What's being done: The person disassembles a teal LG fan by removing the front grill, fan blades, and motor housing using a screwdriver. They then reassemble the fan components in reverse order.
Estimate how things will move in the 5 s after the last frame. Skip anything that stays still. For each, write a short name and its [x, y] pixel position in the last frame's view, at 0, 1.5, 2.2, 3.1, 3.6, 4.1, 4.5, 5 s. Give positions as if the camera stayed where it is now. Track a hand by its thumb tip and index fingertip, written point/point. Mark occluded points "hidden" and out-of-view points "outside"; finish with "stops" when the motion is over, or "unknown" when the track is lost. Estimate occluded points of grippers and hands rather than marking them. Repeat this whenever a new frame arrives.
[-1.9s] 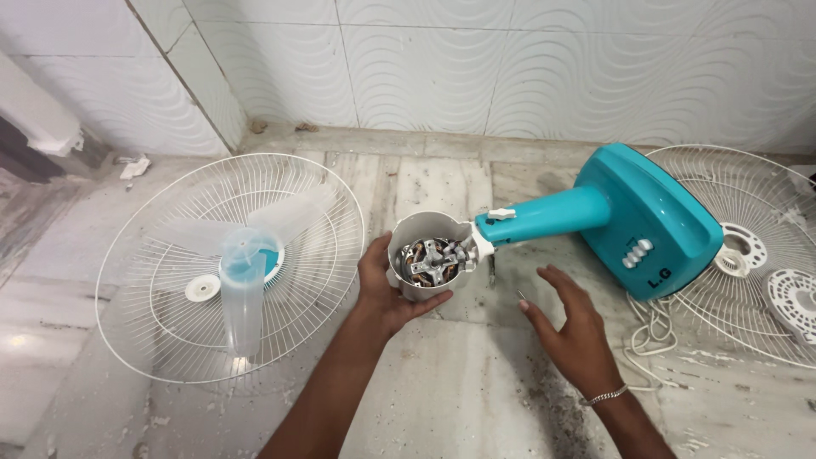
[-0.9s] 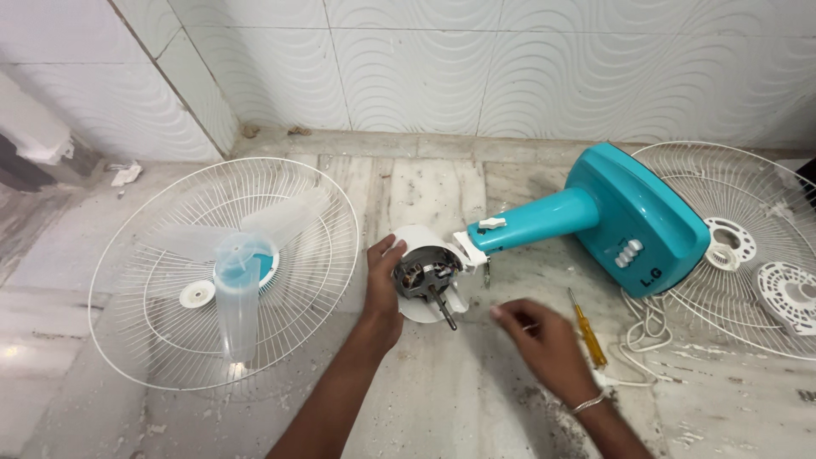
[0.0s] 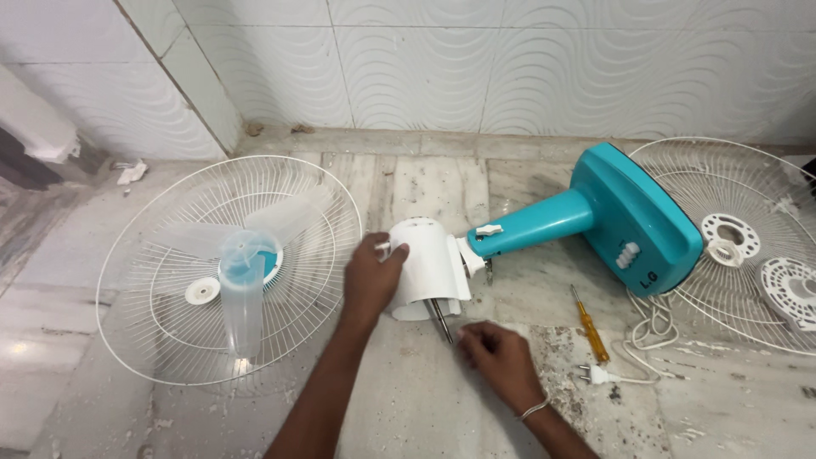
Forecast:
white plastic motor housing: [426, 266] [440, 270] [425, 268] [423, 267] [421, 263] [421, 263] [412, 248] [416, 235]
left hand: [404, 250]/[385, 236] [450, 260]/[437, 221] [393, 259]/[383, 271] [437, 268]/[429, 280] [434, 260]/[399, 273] [435, 261]/[418, 271] [425, 248]/[416, 260] [435, 239]/[417, 229]
right hand: [464, 335]/[462, 333] [547, 278]/[535, 264] [444, 320]/[439, 321] [434, 320]/[421, 316] [436, 322]/[423, 323] [436, 320]/[423, 320] [438, 316]/[425, 317] [451, 301]/[431, 299]

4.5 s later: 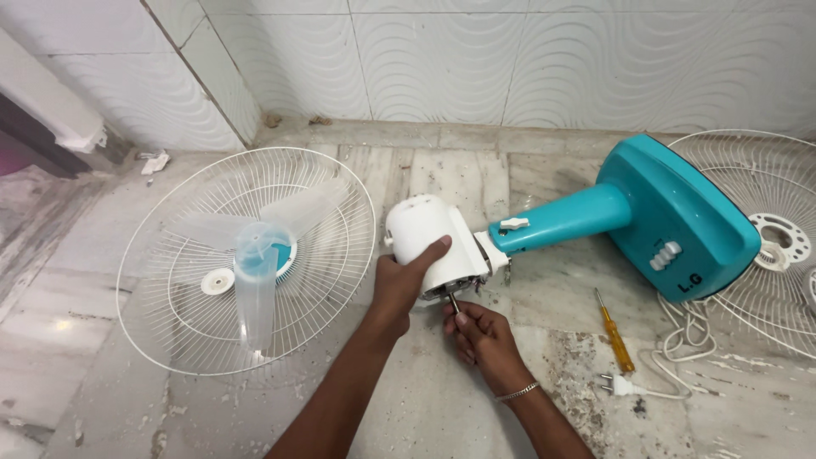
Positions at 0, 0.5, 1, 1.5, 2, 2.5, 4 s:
left hand: [446, 244]/[437, 255] [458, 236]/[439, 223] [462, 239]/[419, 224] [451, 243]/[408, 231] [444, 248]/[402, 248] [440, 253]/[410, 245] [416, 228]/[400, 219]
right hand: [458, 315]/[444, 315] [472, 300]/[452, 298] [469, 305]/[449, 303] [466, 310]/[446, 310] [464, 315]/[446, 315] [538, 287]/[530, 284] [686, 279]/[759, 256]

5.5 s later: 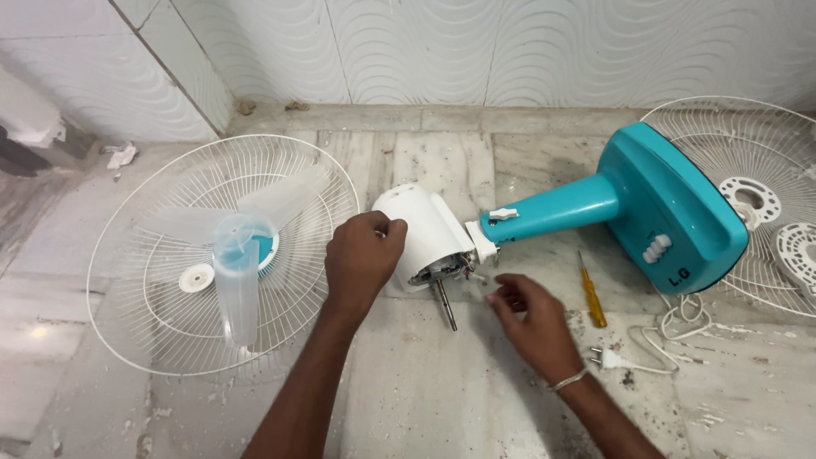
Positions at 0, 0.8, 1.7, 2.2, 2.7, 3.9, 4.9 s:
left hand: [394, 225]/[389, 233] [390, 243]/[406, 238] [406, 223]/[396, 232] [431, 247]/[391, 250] [427, 252]/[394, 249] [438, 247]/[400, 252] [437, 233]/[388, 237]
right hand: [491, 299]/[497, 279] [445, 312]/[439, 297] [446, 312]/[434, 301] [444, 313]/[431, 303] [445, 313]/[432, 303] [446, 309]/[431, 305] [457, 314]/[437, 309]

